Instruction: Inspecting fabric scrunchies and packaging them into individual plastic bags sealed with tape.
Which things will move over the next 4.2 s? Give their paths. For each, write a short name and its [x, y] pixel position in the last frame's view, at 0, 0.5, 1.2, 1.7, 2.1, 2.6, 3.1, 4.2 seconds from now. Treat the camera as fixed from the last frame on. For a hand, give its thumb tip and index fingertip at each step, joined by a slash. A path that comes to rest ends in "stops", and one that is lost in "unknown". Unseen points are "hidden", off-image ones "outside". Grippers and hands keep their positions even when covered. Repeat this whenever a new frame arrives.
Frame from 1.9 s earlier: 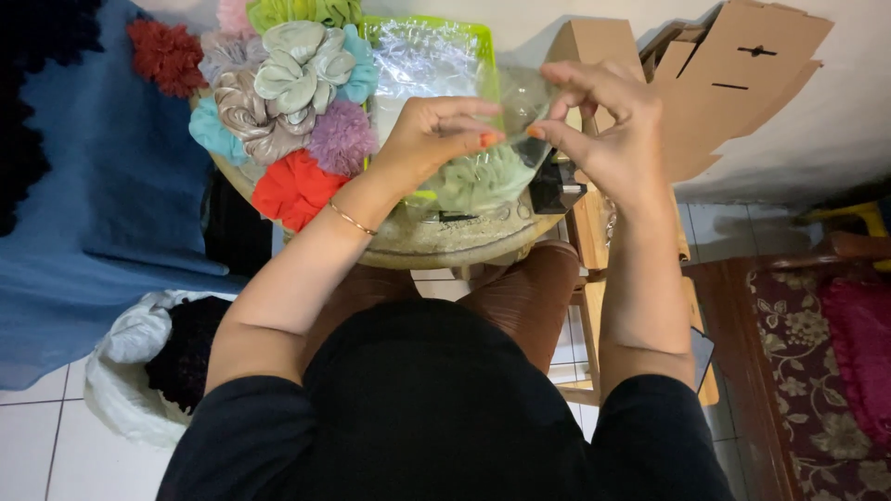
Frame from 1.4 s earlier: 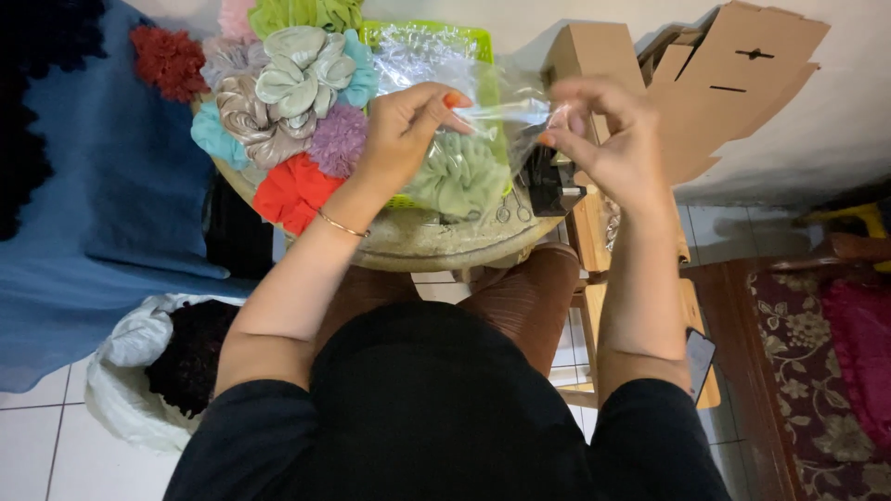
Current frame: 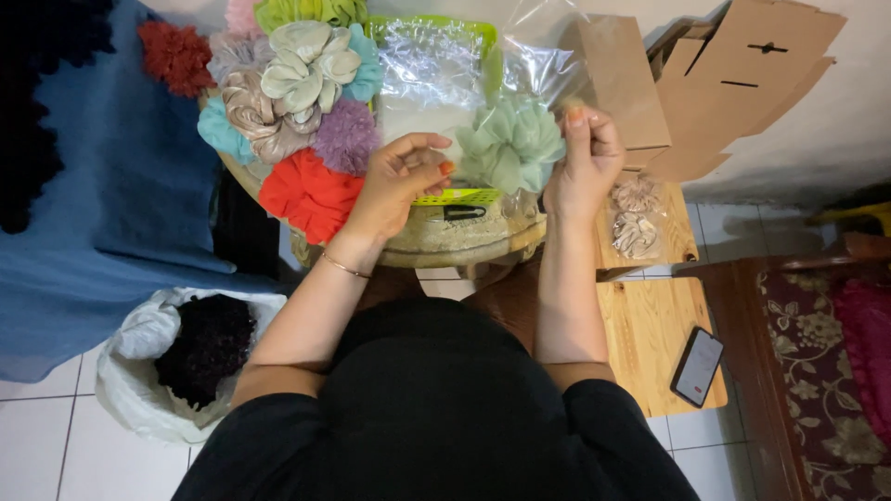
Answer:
green scrunchie in clear plastic bag: [514, 143] [508, 152] [492, 164] [488, 164] [483, 167] [475, 172] [469, 178] [433, 292]
left hand: [448, 168]/[445, 142] [435, 184]/[441, 150] [469, 97]/[476, 94] [459, 95]/[468, 96] [511, 185]/[495, 84] [444, 121]/[474, 105] [467, 129]/[478, 103] [423, 247]/[437, 236]
right hand: [580, 107]/[576, 114] [573, 112]/[571, 123] [558, 120]/[546, 121] [563, 111]/[560, 135] [509, 96]/[506, 111] [554, 116]/[597, 75] [498, 132]/[506, 132] [453, 256]/[459, 232]

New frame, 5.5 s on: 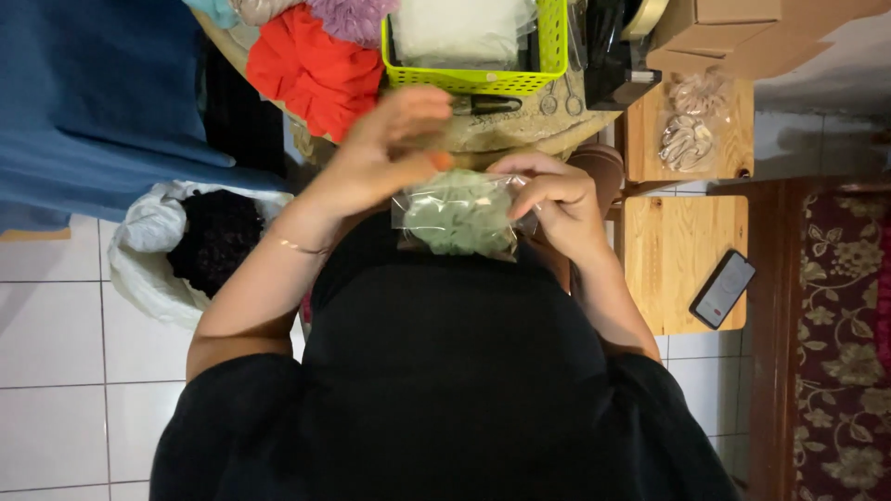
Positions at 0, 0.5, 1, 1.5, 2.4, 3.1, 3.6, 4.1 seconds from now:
green scrunchie in clear plastic bag: [459, 213] [473, 215] [472, 216] [472, 188] [407, 55] [536, 9] [676, 30] [643, 77]
left hand: [445, 161]/[448, 99] [466, 228]/[481, 156] [452, 194]/[463, 175] [428, 133]/[432, 132] [430, 84]/[427, 48] [306, 53]/outside [207, 94]/[202, 74] [202, 140]/[198, 114]
right hand: [518, 183]/[510, 221] [558, 225]/[536, 204] [482, 239]/[493, 166] [523, 178]/[531, 189] [412, 157]/[430, 40] [531, 68]/outside [660, 57]/[714, 20] [652, 88]/[674, 67]

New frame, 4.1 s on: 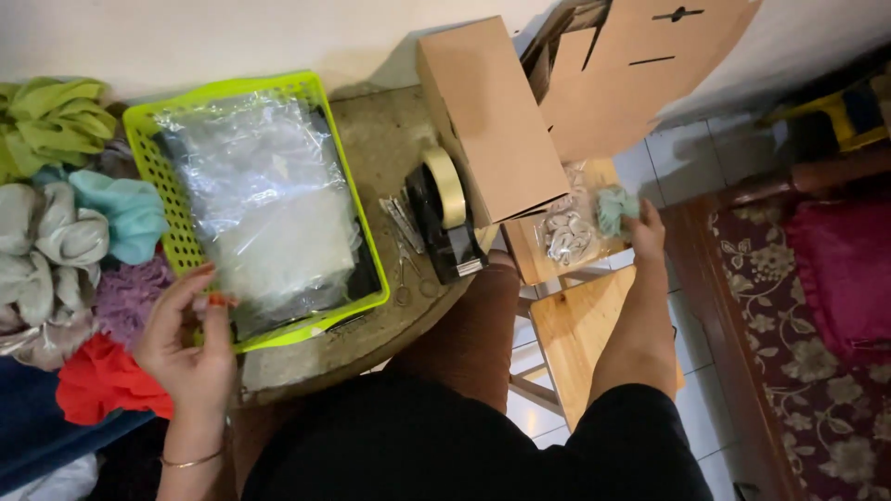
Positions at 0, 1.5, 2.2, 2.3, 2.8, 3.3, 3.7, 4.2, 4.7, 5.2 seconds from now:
green scrunchie in clear plastic bag: [615, 210] [709, 264] stops
pale sage satin scrunchie: [45, 244] [45, 244] [45, 244] [45, 244] [284, 80] [261, 92] [450, 136] [442, 109] [459, 117] [460, 119]
black thread snips: [348, 321] [393, 262] [433, 280] [434, 281] [453, 319] [498, 295] [532, 186] [466, 156] [477, 155] [478, 149]
left hand: [209, 298]/[210, 278] [228, 216]/[239, 199] [210, 166]/[213, 141] [213, 152]/[211, 123] [345, 101]/[306, 82] [332, 32]/[312, 1] [465, 101]/[484, 63] [455, 111]/[449, 70] [454, 120]/[472, 84] [454, 119]/[471, 86]
right hand: [624, 217]/[643, 199] [444, 250]/[431, 233] [457, 264]/[458, 252] [459, 265]/[457, 242] [480, 280]/[470, 282] [525, 227]/[520, 236] [589, 119]/[546, 96] [505, 124]/[479, 99] [494, 130]/[470, 109] [489, 128]/[467, 111]

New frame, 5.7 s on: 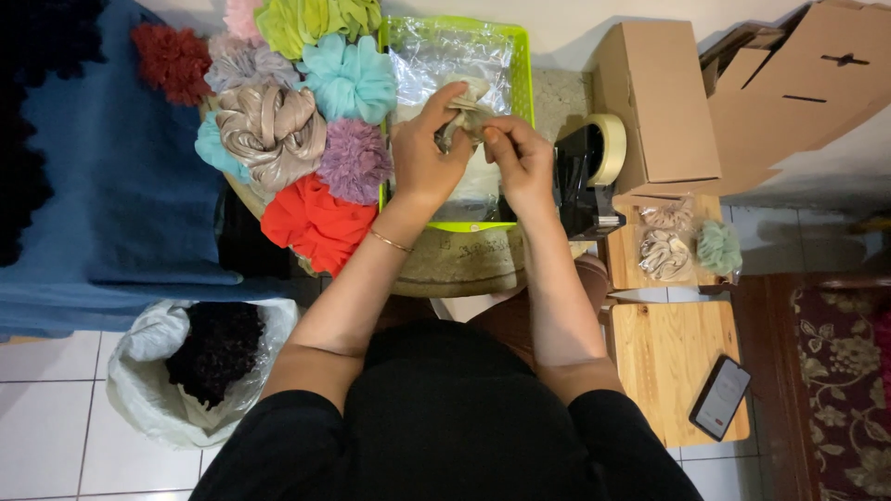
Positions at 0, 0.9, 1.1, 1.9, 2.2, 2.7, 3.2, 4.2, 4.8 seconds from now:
left hand: [460, 133]/[466, 90] [458, 122]/[449, 84] [452, 127]/[453, 85] [452, 131]/[463, 123] [445, 114]/[452, 140] [458, 132]/[456, 82] [460, 139]/[457, 82] [459, 141]/[462, 85] [461, 129]/[458, 88]
right hand: [494, 129]/[483, 130] [479, 145]/[462, 142] [481, 144]/[463, 137] [509, 132]/[490, 124] [473, 142]/[460, 135] [485, 137]/[468, 126] [484, 140]/[476, 124] [490, 143]/[479, 126] [488, 136]/[474, 130]

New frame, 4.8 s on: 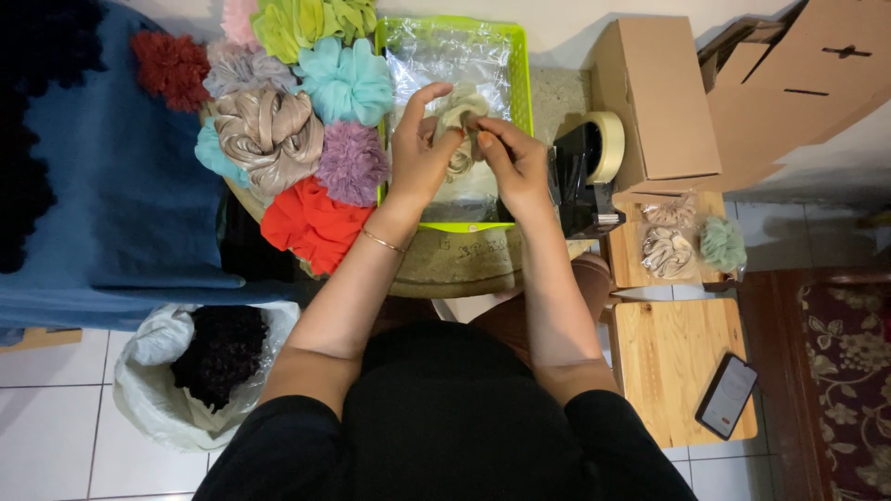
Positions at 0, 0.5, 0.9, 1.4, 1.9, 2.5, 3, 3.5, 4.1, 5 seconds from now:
pale sage satin scrunchie: [461, 125] [456, 108] [458, 106] [464, 117] [462, 119] [464, 114] [465, 114] [467, 118] [470, 117] [469, 124]
left hand: [457, 128]/[453, 88] [454, 141]/[439, 67] [453, 130]/[444, 73] [448, 133]/[446, 73] [450, 127]/[449, 75] [449, 134]/[447, 78] [454, 139]/[450, 75] stops

